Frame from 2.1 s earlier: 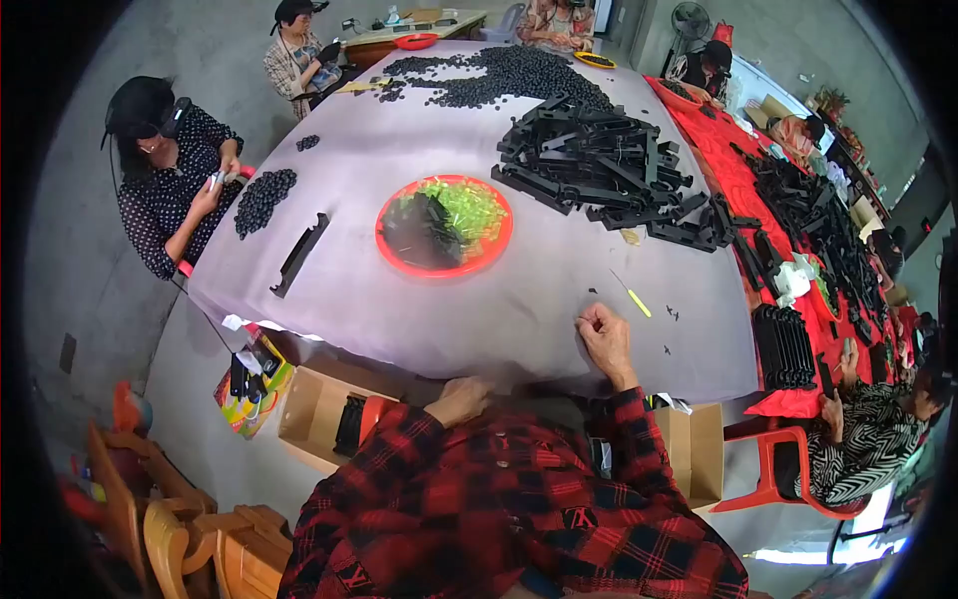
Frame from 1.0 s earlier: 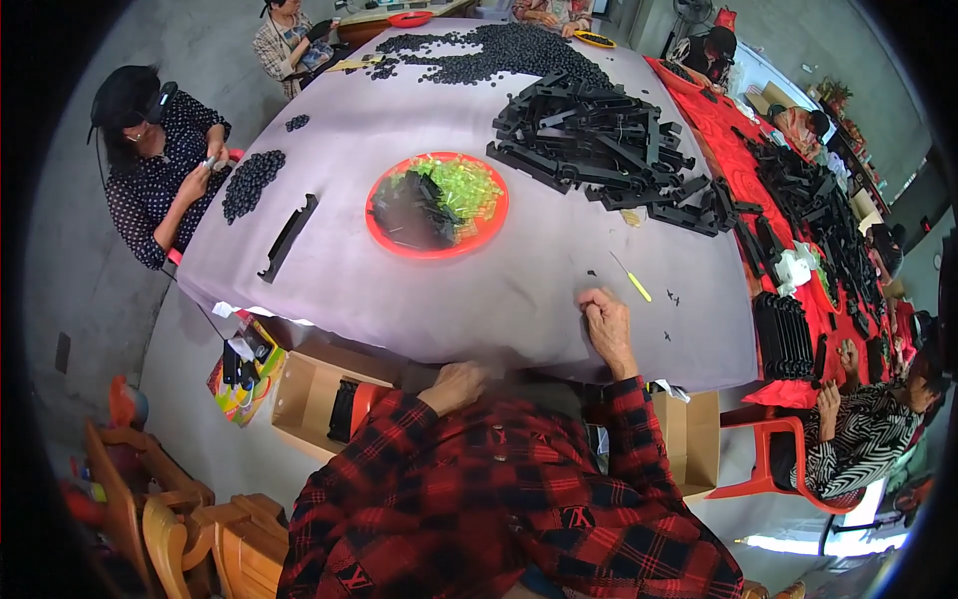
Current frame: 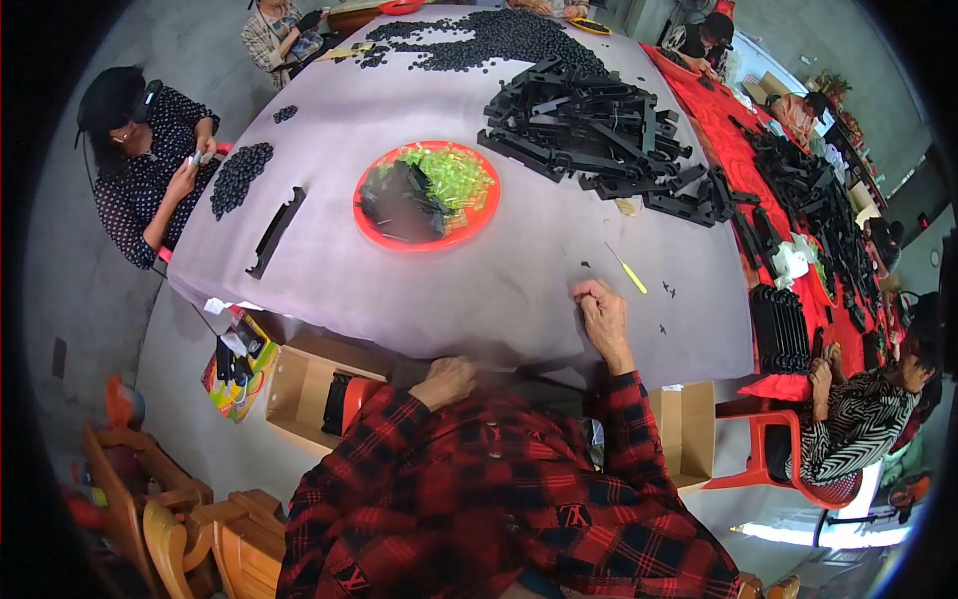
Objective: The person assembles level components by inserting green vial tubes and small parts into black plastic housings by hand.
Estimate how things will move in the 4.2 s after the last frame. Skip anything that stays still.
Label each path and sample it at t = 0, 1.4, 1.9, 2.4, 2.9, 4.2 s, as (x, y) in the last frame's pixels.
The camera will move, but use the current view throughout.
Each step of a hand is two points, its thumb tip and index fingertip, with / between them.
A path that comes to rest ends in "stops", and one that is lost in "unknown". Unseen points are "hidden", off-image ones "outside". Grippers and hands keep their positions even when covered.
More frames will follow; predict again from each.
left hand: (472, 382)/(478, 368) (458, 377)/(462, 358) (457, 376)/(463, 359) (458, 378)/(462, 359) (491, 380)/(502, 365) (468, 322)/(433, 258)
right hand: (589, 294)/(578, 292) (576, 286)/(570, 290) (568, 288)/(567, 290) (568, 287)/(567, 286) (570, 296)/(572, 285) (463, 335)/(470, 281)

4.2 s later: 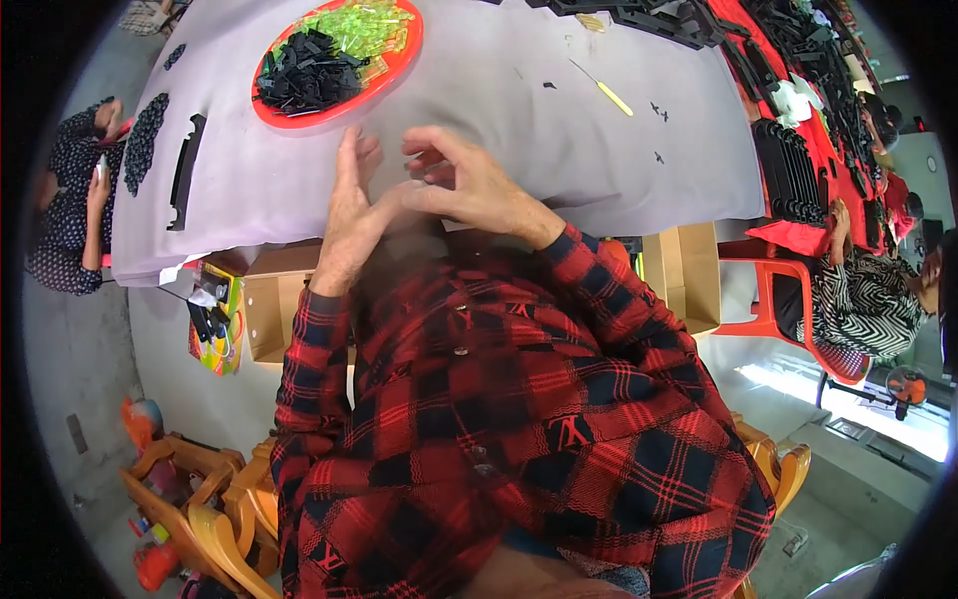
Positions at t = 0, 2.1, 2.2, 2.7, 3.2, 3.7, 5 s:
left hand: (411, 185)/(354, 123) (400, 155)/(369, 107) (341, 173)/(316, 145) (460, 212)/(446, 161) (456, 225)/(454, 196) (440, 235)/(434, 218) (443, 243)/(437, 223)
right hand: (407, 202)/(404, 136) (391, 165)/(398, 101) (356, 212)/(342, 151) (434, 224)/(418, 170) (539, 73)/(536, 55) (561, 104)/(560, 83) (556, 82)/(563, 83)

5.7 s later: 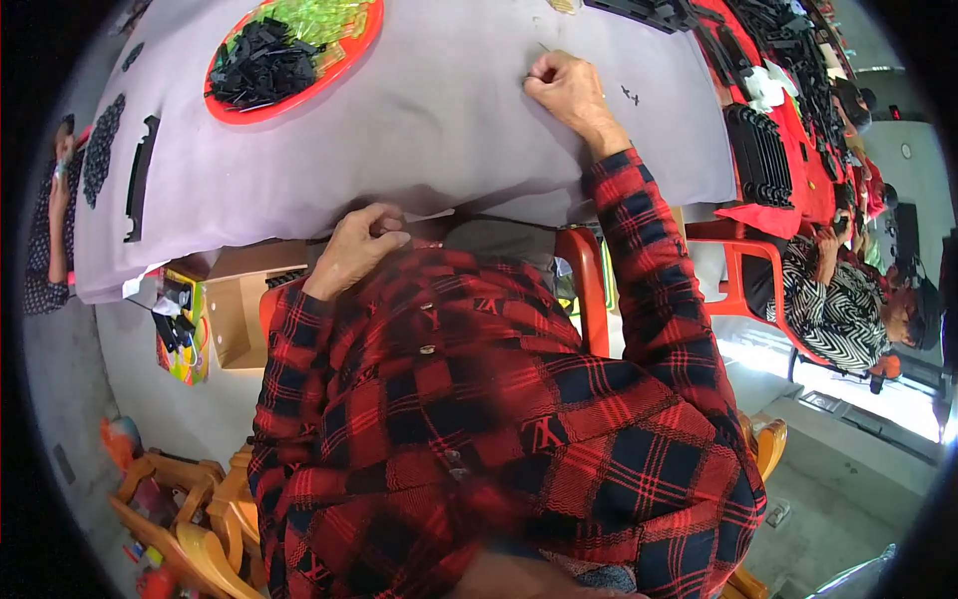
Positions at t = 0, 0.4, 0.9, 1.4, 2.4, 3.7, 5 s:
small black plastic piece: (526, 72) (533, 75) (526, 82) (603, 95) (603, 95) (628, 109) (630, 109)
left hand: (401, 236)/(398, 218) (402, 238)/(398, 220) (405, 239)/(402, 219) (405, 241)/(403, 219) (405, 242)/(403, 224) (416, 233)/(404, 215) (437, 211)/(442, 227)
right hand: (531, 77)/(538, 75) (573, 74)/(576, 68) (535, 84)/(537, 76) (632, 67)/(632, 61) (639, 94)/(637, 90) (631, 112)/(633, 110) (614, 187)/(618, 178)

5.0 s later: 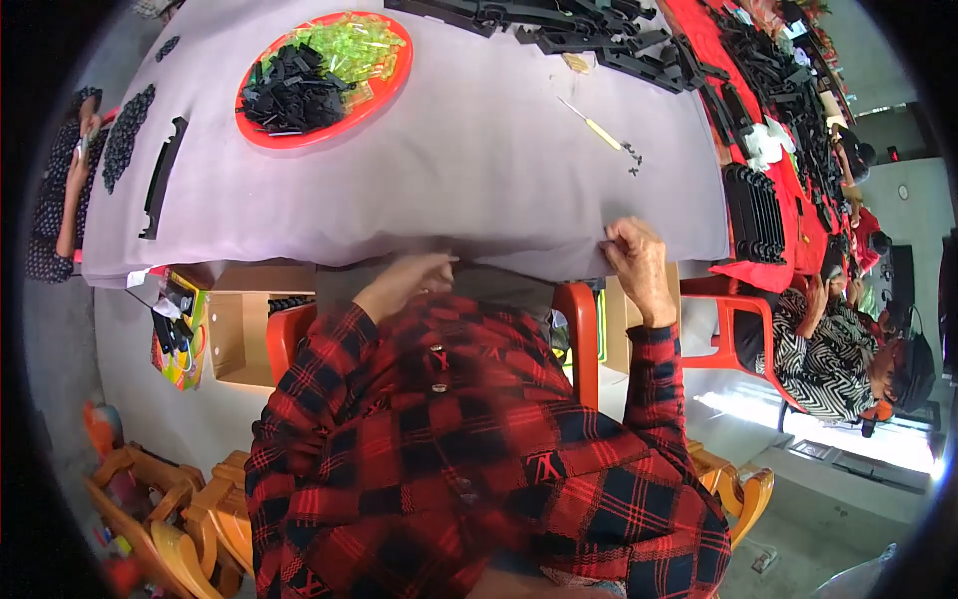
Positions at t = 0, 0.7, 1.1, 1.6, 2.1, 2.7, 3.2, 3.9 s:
long black plastic level housing: hidden hidden (486, 5) (519, 57) (471, 167) (449, 181) (466, 164) (433, 153)
left hand: (444, 257)/(448, 273) (410, 278)/(421, 260) (410, 277)/(416, 266) (421, 286)/(432, 261) (422, 203)/(383, 143) (403, 202)/(393, 177) (386, 193)/(359, 142) (381, 196)/(371, 156)
right hand: (612, 245)/(616, 237) (528, 24)/outside (509, 29)/(499, 10) (531, 65)/(548, 37) (538, 146)/(535, 149) (517, 192)/(519, 161) (518, 179)/(519, 152) (388, 83)/(386, 77)

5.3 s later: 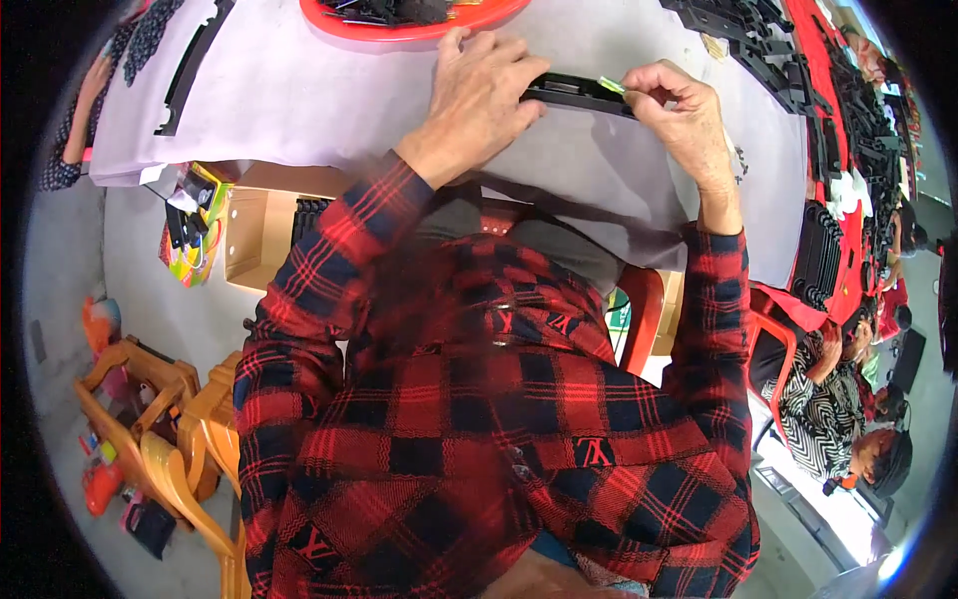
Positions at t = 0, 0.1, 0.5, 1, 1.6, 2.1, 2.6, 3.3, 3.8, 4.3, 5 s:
long black plastic level housing: (563, 90) (563, 94) (557, 134) (554, 134) (553, 131) (556, 131) (565, 131) (564, 131) (565, 129) (562, 127) (556, 125)
green vial tube: (612, 85) (604, 93) (568, 129) (559, 129) (558, 128) (560, 129) (565, 127) (564, 124) (564, 123) (561, 122) hidden
left hand: (537, 103)/(542, 62) (534, 107)/(537, 72) (529, 141)/(537, 108) (525, 143)/(538, 109) (524, 137)/(536, 105) (523, 136)/(539, 105) (524, 142)/(545, 125) (524, 137)/(542, 120) (524, 138)/(544, 119) (525, 138)/(545, 117) (524, 141)/(546, 125)
right hand: (631, 95)/(625, 85) (626, 103)/(619, 93) (597, 142)/(592, 128) (584, 141)/(583, 129) (584, 132)/(588, 131) (585, 131)/(592, 131) (567, 154)/(586, 128) (574, 156)/(596, 127) (572, 155)/(583, 126) (570, 155)/(572, 129) (561, 160)/(555, 135)

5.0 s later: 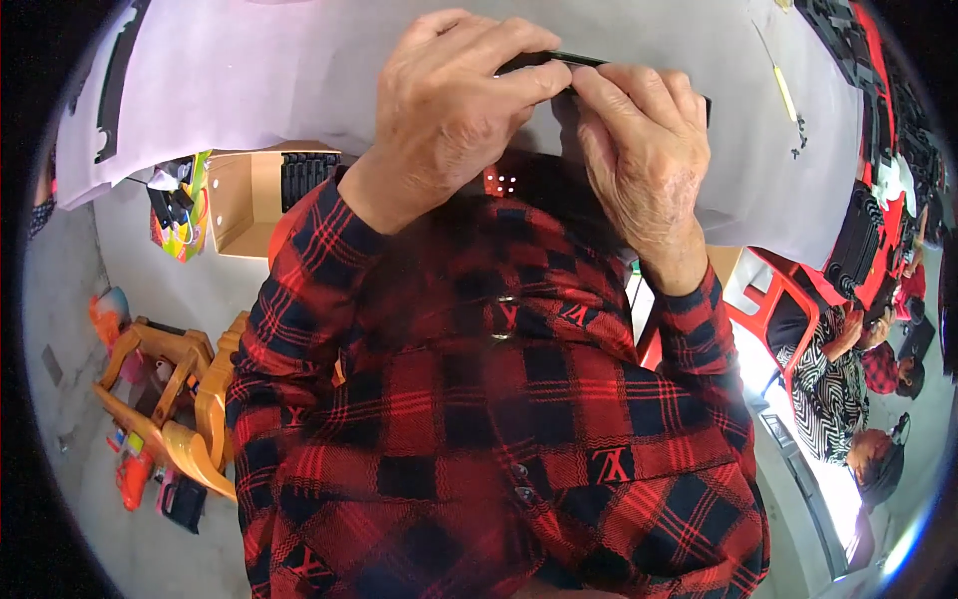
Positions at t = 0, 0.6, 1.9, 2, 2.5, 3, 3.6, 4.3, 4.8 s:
long black plastic level housing: (576, 69) (568, 76) (566, 71) (564, 71) (573, 71) (564, 76) (556, 75) (582, 75) (575, 79)
left hand: (531, 90)/(562, 70) (525, 93)/(549, 73) (533, 85)/(552, 60) (537, 89)/(550, 56) (535, 90)/(555, 56) (568, 57)/(568, 35) (538, 71)/(548, 53) (539, 90)/(563, 34) (506, 97)/(507, 26)
right hand: (582, 114)/(575, 84) (574, 112)/(573, 86) (565, 103)/(561, 85) (566, 104)/(565, 87) (598, 122)/(565, 83) (592, 72)/(590, 53) (564, 52)/(576, 54) (687, 29)/(676, 18) (677, 31)/(675, 25)

